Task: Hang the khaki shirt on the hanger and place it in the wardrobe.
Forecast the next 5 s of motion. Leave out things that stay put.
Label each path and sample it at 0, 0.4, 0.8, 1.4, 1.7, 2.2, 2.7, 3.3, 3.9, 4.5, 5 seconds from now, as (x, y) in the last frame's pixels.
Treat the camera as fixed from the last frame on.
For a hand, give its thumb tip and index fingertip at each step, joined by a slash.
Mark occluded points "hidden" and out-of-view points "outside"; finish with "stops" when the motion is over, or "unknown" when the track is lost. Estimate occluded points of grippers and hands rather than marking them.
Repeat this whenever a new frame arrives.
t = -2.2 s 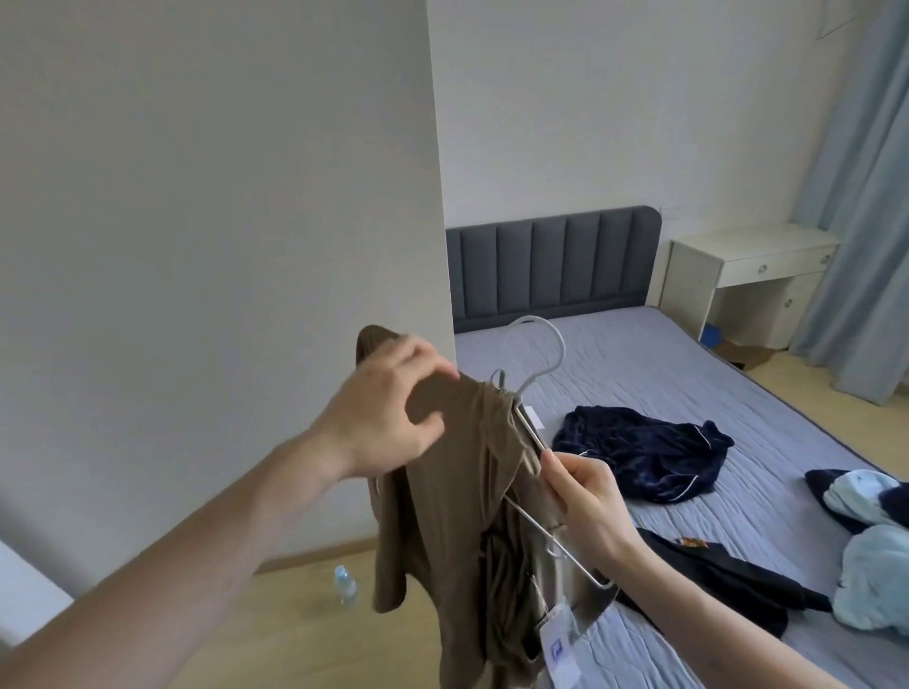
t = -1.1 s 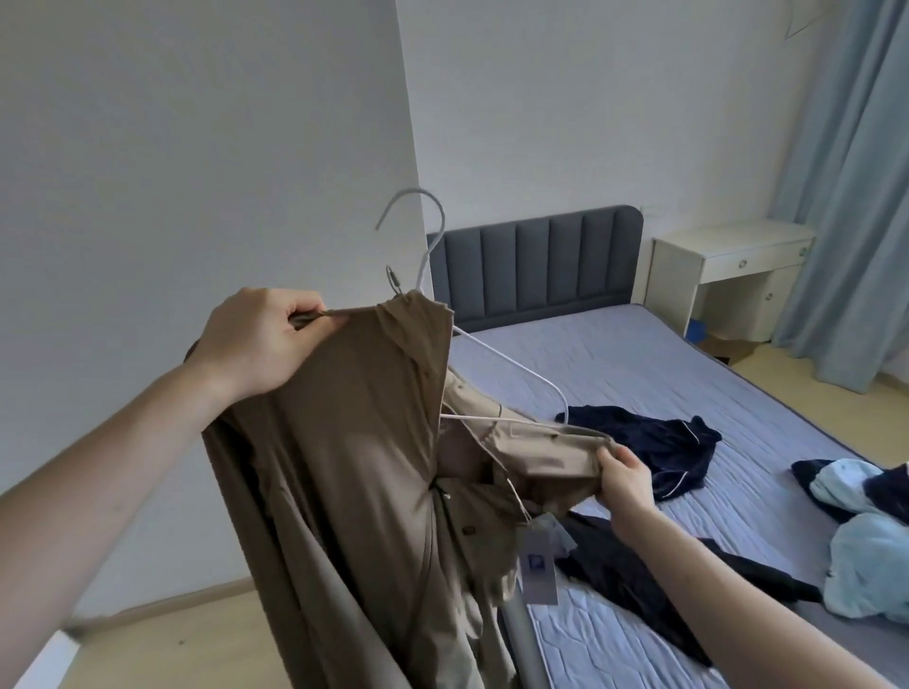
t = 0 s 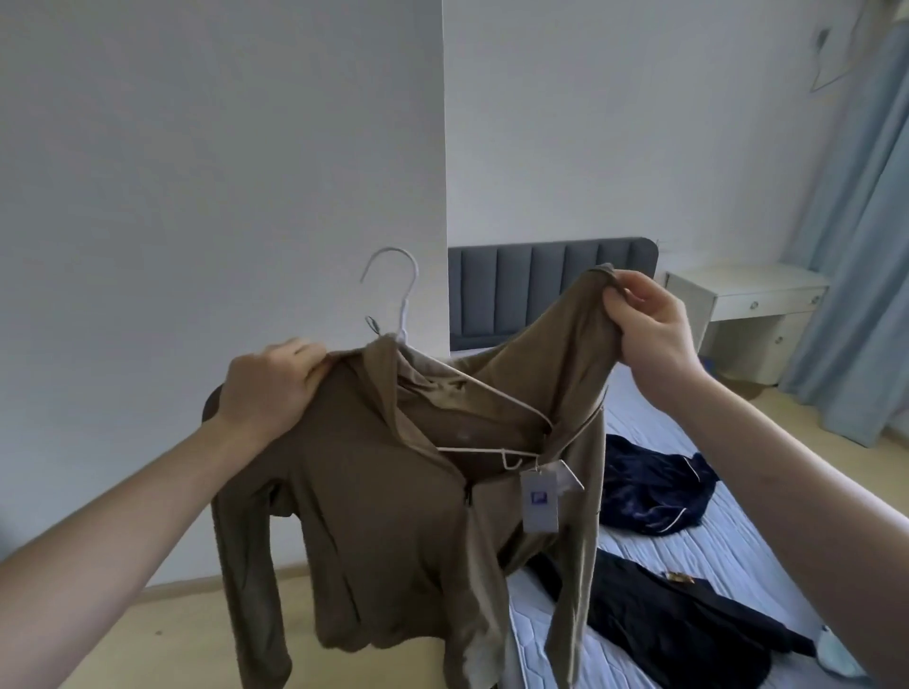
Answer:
khaki hooded zip shirt: (412, 511) (430, 524) (439, 502) (438, 474) (413, 509) (424, 539) (606, 547) (691, 570) (625, 616) (615, 634) (616, 643)
white wire hanger: (412, 372) (452, 357) (425, 321) (442, 314) (413, 350) (416, 381) (598, 412) (612, 502) (509, 591) (505, 608) (505, 608)
left hand: (325, 355)/(308, 369) (381, 364)/(368, 384) (356, 340)/(327, 380) (375, 331)/(348, 369) (354, 359)/(338, 380) (371, 446)/(355, 439) (583, 472)/(560, 463) (627, 548)/(615, 540) (518, 617)/(513, 621) (589, 639)/(577, 632) (554, 627)/(557, 628)
right hand: (607, 288)/(595, 276) (512, 345)/(494, 346) (518, 466)/(502, 449) (467, 466)/(460, 479) (476, 457)/(469, 474) (509, 520)/(507, 542) (698, 548)/(690, 562) (760, 562)/(765, 578) (610, 624)/(613, 632) (603, 661)/(601, 647) (605, 666)/(609, 665)

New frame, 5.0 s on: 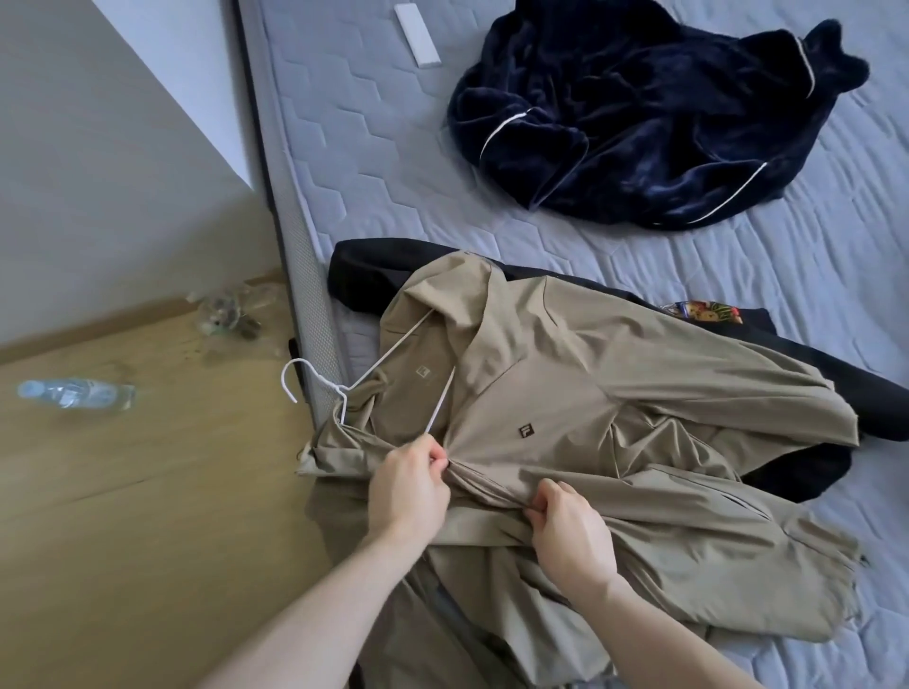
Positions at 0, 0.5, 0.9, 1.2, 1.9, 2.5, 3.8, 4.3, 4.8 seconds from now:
khaki hooded zip shirt: (561, 476) (542, 474) (501, 492) hidden hidden hidden hidden hidden hidden
white wire hanger: (362, 398) (362, 398) (341, 383) (303, 408) hidden hidden hidden hidden hidden
left hand: (434, 457)/(440, 459) (332, 483)/(291, 488) (277, 510)/(290, 516) outside unknown
right hand: (533, 506)/(541, 512) (519, 514)/(525, 502) (506, 532)/(508, 494) (525, 594)/(545, 460) unknown

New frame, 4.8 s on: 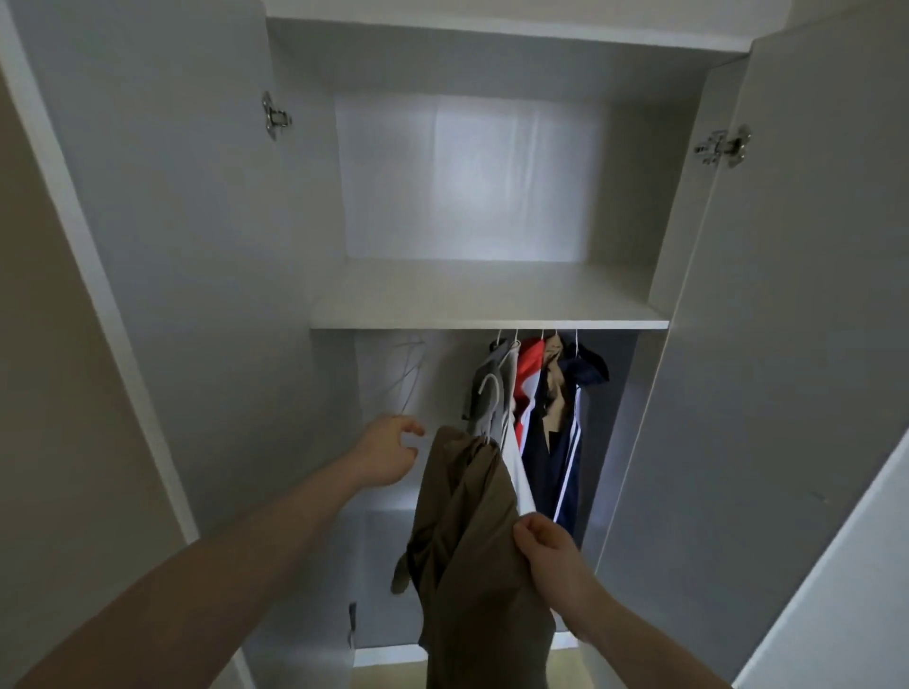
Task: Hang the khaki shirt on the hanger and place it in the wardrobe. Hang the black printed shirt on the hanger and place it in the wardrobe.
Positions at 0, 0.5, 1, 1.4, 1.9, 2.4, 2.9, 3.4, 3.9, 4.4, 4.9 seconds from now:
khaki hooded zip shirt: (476, 561) (455, 490) (466, 470) (463, 467) (475, 470) (471, 469) (453, 472) stops
white wire hanger: (487, 443) (475, 368) hidden hidden hidden hidden hidden hidden hidden (487, 340) hidden
white wire hanger: (412, 376) (412, 376) (412, 376) (412, 376) (408, 389) (423, 386) (445, 384) (457, 383) (430, 455) (477, 582) outside
left hand: (410, 448)/(421, 431) (391, 414)/(393, 404) (407, 405)/(401, 396) (409, 398)/(399, 384) (404, 405)/(397, 396) (420, 394)/(424, 392) (438, 388)/(442, 390) (433, 422)/(438, 422) (412, 504)/(417, 507) (450, 605)/(447, 613) outside
right hand: (519, 525)/(503, 542) (477, 422)/(471, 433) (480, 380)/(475, 386) (486, 365)/(483, 371) (490, 385)/(488, 389) (484, 396)/(489, 385) (481, 410)/(483, 395) (457, 409)/(451, 415) (478, 481)/(470, 476) (549, 629)/(538, 618) outside

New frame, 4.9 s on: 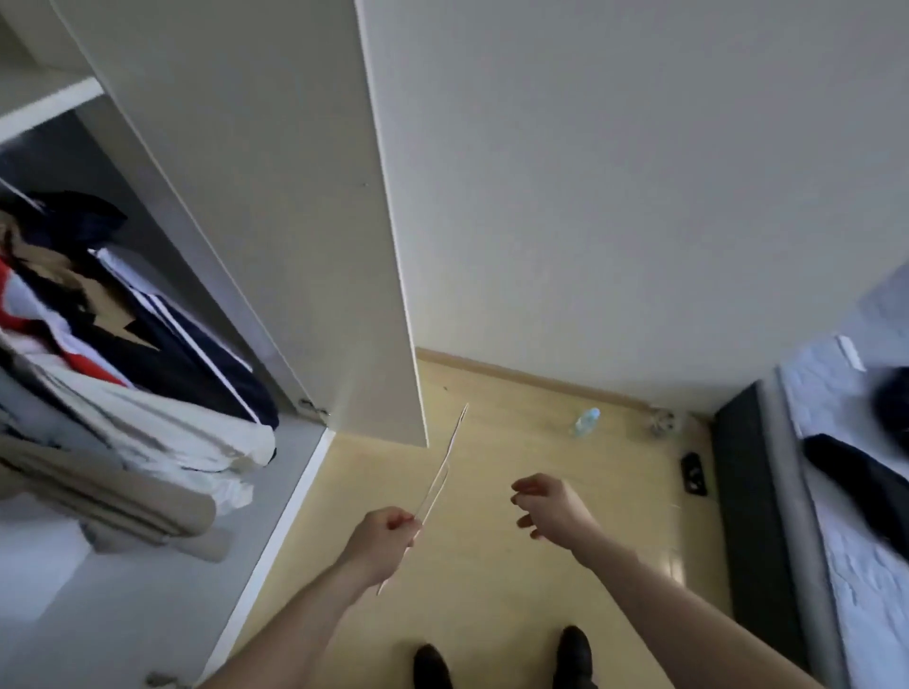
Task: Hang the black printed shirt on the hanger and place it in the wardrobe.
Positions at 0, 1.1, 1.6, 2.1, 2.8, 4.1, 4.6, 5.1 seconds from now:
white wire hanger: (433, 490) outside outside outside outside outside outside outside
black shirt with colorful print: (866, 483) (866, 483) (866, 483) (866, 483) outside outside outside outside
left hand: (418, 524)/(417, 539) outside outside outside outside outside outside outside
right hand: (525, 500)/(515, 493) outside outside outside outside outside outside outside

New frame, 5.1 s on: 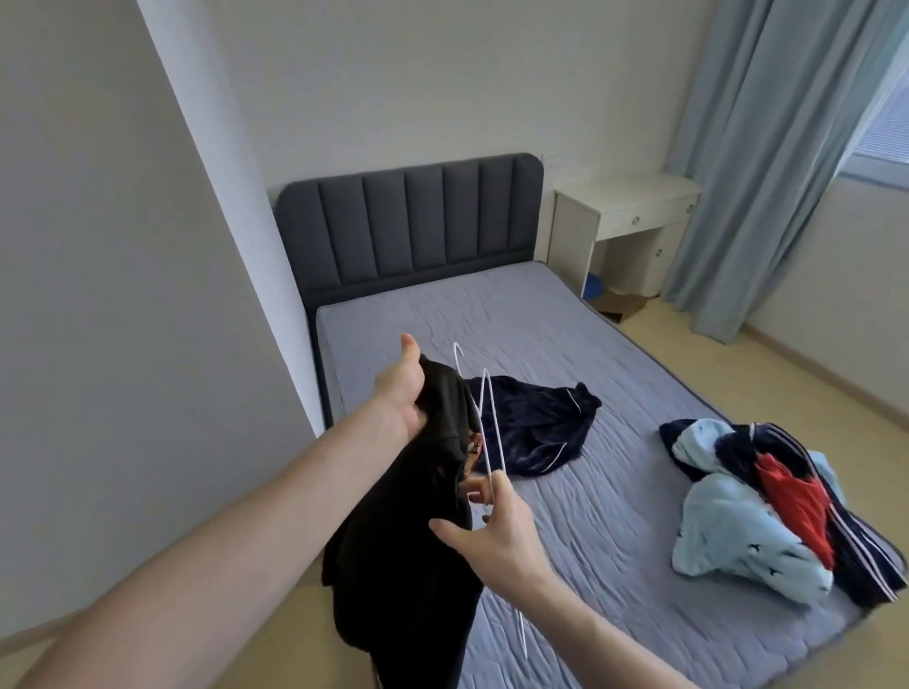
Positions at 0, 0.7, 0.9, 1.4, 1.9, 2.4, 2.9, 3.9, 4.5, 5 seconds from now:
white wire hanger: (493, 462) (522, 419) (528, 420) (595, 404) (521, 446) (512, 462) (485, 464) (500, 435) (505, 352) (418, 358)
black shirt with colorful print: (412, 540) (504, 560) (525, 563) (511, 568) (386, 560) (373, 548) (417, 533) (422, 488) (434, 492) (413, 473)
left hand: (415, 329)/(435, 367) (471, 513)/(465, 481) (460, 484)/(456, 477) (456, 450)/(456, 468) (389, 420)/(385, 448) (361, 394)/(360, 420) (450, 368)/(438, 392) (450, 378)/(449, 391) (456, 313)/(449, 343) (361, 337)/(361, 349)
right hand: (433, 523)/(467, 502) (493, 422)/(518, 431) (504, 428)/(532, 435) (585, 426)/(608, 439) (582, 443)/(592, 484) (574, 446)/(586, 494) (535, 452)/(555, 497) (546, 436)/(550, 468) (502, 442)/(472, 409) (590, 475)/(608, 478)

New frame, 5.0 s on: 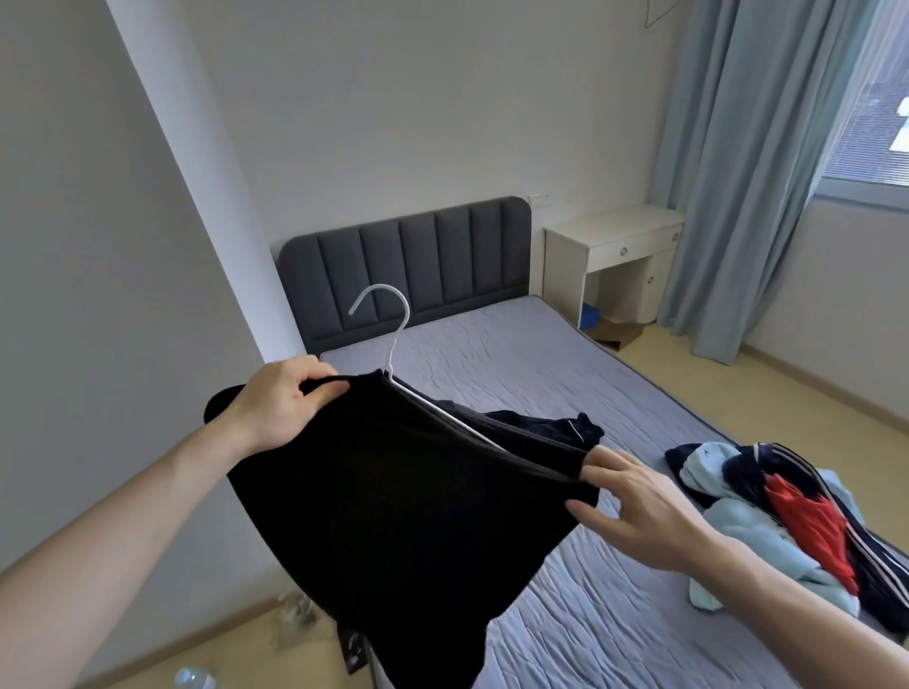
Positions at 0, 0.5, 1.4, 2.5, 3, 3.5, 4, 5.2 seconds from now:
white wire hanger: (401, 398) (440, 415) (261, 529) outside outside hidden hidden hidden
black shirt with colorful print: (405, 511) (454, 517) outside outside outside hidden hidden hidden
left hand: (347, 381)/(347, 393) (390, 421)/(369, 442) (213, 536)/(213, 567) outside unknown
right hand: (568, 502)/(589, 504) (558, 396)/(556, 404) (357, 609)/(318, 575) outside outside unknown

